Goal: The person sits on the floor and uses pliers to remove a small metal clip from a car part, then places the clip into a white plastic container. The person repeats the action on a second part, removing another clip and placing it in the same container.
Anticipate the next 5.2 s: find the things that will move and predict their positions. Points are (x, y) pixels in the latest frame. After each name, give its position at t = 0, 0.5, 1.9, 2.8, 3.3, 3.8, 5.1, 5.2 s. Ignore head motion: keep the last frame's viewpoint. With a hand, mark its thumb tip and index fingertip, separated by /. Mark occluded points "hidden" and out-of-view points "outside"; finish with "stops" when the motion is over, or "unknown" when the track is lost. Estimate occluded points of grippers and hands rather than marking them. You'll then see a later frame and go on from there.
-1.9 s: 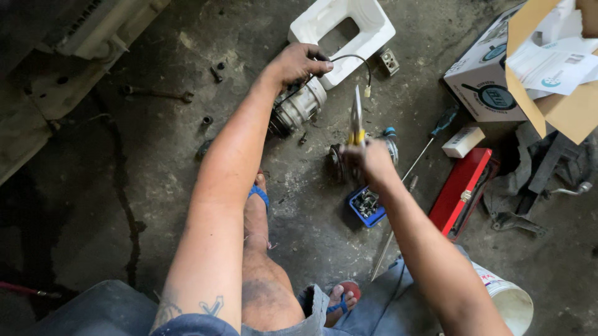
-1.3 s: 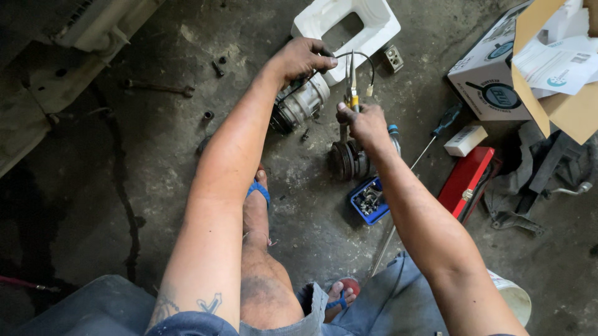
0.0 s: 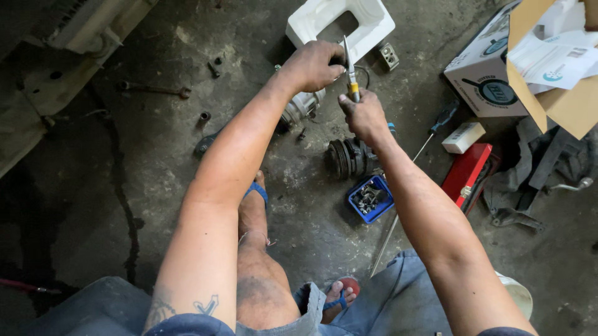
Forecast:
yellow-handled needle-nose pliers: (352, 82) (357, 89) (366, 95) (399, 47) (369, 85) (356, 82) (352, 77) (371, 73)
black wire piece with white connector: (367, 77) hidden (347, 81) stops
black compressor lead wire: (344, 66) (346, 70) (358, 52) (359, 65) (354, 42) (348, 54) (343, 68) (340, 57)
left hand: (343, 69)/(345, 61) (343, 75)/(352, 68) (357, 54)/(358, 51) (353, 70)/(350, 66) (347, 48)/(343, 46) (348, 59)/(344, 57) (343, 67)/(341, 65) (343, 61)/(339, 58)
right hand: (341, 97)/(350, 108) (348, 105)/(339, 103) (356, 114)/(352, 103) (372, 60)/(380, 54) (359, 100)/(366, 95) (350, 102)/(361, 86) (343, 89)/(349, 89) (354, 85)/(356, 85)

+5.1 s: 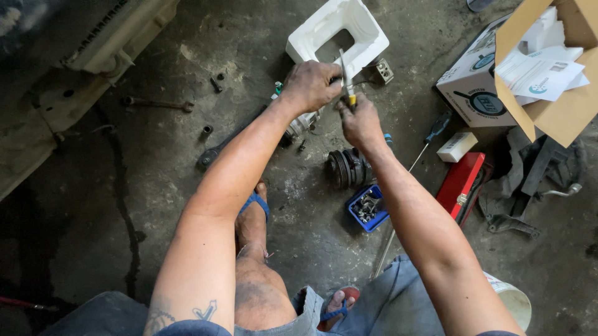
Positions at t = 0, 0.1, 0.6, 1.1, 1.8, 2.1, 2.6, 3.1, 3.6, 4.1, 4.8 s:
yellow-handled needle-nose pliers: (349, 91) (367, 87) (411, 109) (393, 131) (393, 131) (393, 131) (393, 131) (393, 132) (393, 132) (391, 136) (410, 113)
black compressor lead wire: (340, 82) (338, 72) (321, 66) (322, 73) (306, 92) (300, 95) (311, 95) (311, 66) (316, 71) (320, 68) (313, 66)
left hand: (340, 81)/(338, 80) (341, 76)/(336, 73) (319, 66)/(313, 62) (323, 78)/(315, 67) (302, 104)/(295, 95) (297, 104)/(295, 96) (303, 98)/(297, 81) (311, 70)/(311, 78) (318, 74)/(318, 77) (318, 74)/(317, 76) (311, 74)/(311, 76)
right hand: (341, 102)/(346, 102) (351, 98)/(353, 98) (404, 121)/(416, 115) (327, 66)/(333, 54) (316, 74)/(314, 75) (306, 84)/(306, 84) (298, 100)/(297, 104) (373, 107)/(376, 100) (385, 146)/(411, 135) (395, 149)/(406, 145) (424, 114)/(411, 107)

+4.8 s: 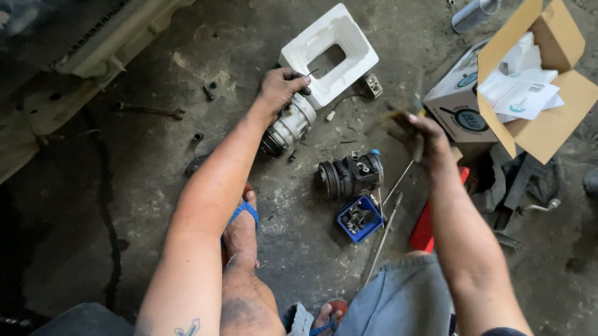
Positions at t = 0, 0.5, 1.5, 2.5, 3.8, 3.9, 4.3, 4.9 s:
yellow-handled needle-nose pliers: (404, 119) (331, 103) (324, 96) (320, 91) (318, 95) (318, 96) (323, 100) (320, 103)
black compressor lead wire: (311, 73) (308, 68) (313, 88) (310, 81) (310, 88) (310, 88) (311, 94) (310, 99)
left hand: (308, 81)/(309, 82) (305, 76)/(305, 78) (314, 91)/(314, 88) (310, 84)/(307, 83) (309, 90)/(304, 88) (310, 90)/(305, 88) (321, 98)/(313, 96) (315, 100)/(305, 100)
right hand: (416, 121)/(404, 114) (331, 113)/(324, 114) (315, 110)/(325, 122) (316, 111)/(326, 117) (312, 115)/(323, 120) (314, 116)/(324, 124) (322, 124)/(325, 125) (310, 124)/(313, 131)

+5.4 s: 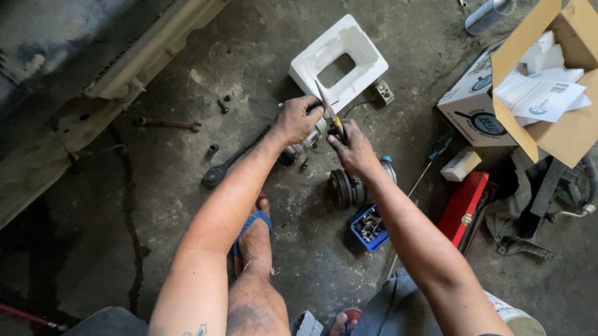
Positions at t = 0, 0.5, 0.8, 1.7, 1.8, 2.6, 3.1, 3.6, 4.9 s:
yellow-handled needle-nose pliers: (334, 118) (333, 118) (338, 123) (425, 121) stops
black compressor lead wire: (322, 108) (323, 112) (327, 117) (327, 103) (330, 105) (326, 114) (342, 112) (336, 119) (331, 107)
left hand: (321, 108)/(322, 105) (323, 111)/(322, 107) (333, 125)/(321, 116) (327, 110)/(318, 95) (319, 97)/(317, 91) (319, 104)/(319, 85) (333, 118)/(332, 111) (333, 114)/(334, 99) (322, 100)/(324, 95)
right hand: (329, 136)/(336, 134) (329, 139)/(339, 141) (333, 143)/(340, 147) (357, 121)/(363, 112) (342, 122)/(346, 114) (319, 118)/(319, 119) (354, 131)/(352, 131) (343, 124)/(341, 118) (342, 120)/(339, 118)

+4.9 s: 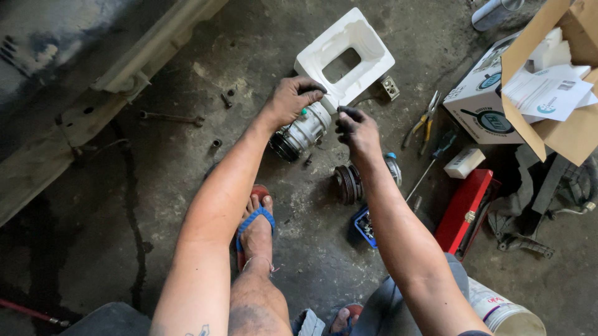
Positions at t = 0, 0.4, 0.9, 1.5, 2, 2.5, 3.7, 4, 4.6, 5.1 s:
black compressor lead wire: (331, 101) (327, 96) (329, 101) (330, 100) (330, 99) (332, 102) (329, 109) (334, 116) (328, 114) (328, 117)
left hand: (322, 94)/(324, 89) (321, 97)/(321, 91) (323, 102)/(325, 96) (327, 97)/(328, 96) (326, 95)/(326, 98) (330, 100)/(330, 101) (327, 108)/(330, 107) (331, 115)/(333, 116) (327, 111)/(331, 112) (324, 118)/(324, 111)
right hand: (341, 114)/(339, 112) (332, 108)/(331, 103) (331, 109)/(329, 104) (336, 102)/(331, 105) (335, 101)/(330, 103) (337, 103)/(332, 110) (334, 111)/(336, 116) (337, 112)/(340, 119) (331, 122)/(335, 119) (334, 115)/(333, 120)

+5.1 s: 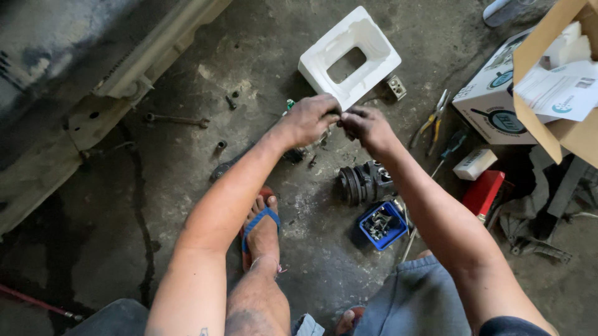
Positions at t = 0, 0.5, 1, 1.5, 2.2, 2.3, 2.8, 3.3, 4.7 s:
black compressor lead wire: (340, 117) (339, 121) (342, 128) (344, 119) (340, 120) (340, 123) (347, 127) (344, 124) (347, 120)
left hand: (336, 118)/(337, 110) (336, 123)/(335, 122) (336, 130)/(334, 126) (342, 122)/(343, 121) (336, 127)/(338, 121) (335, 130)/(334, 127) (338, 131)/(337, 132) (341, 132)/(340, 123) (340, 124)/(341, 124)
right hand: (347, 115)/(345, 120) (356, 129)/(344, 117) (346, 125)/(345, 130) (357, 126)/(350, 115) (354, 132)/(348, 123) (356, 134)/(349, 125) (347, 131)/(346, 133) (362, 136)/(348, 125) (349, 120)/(345, 122)

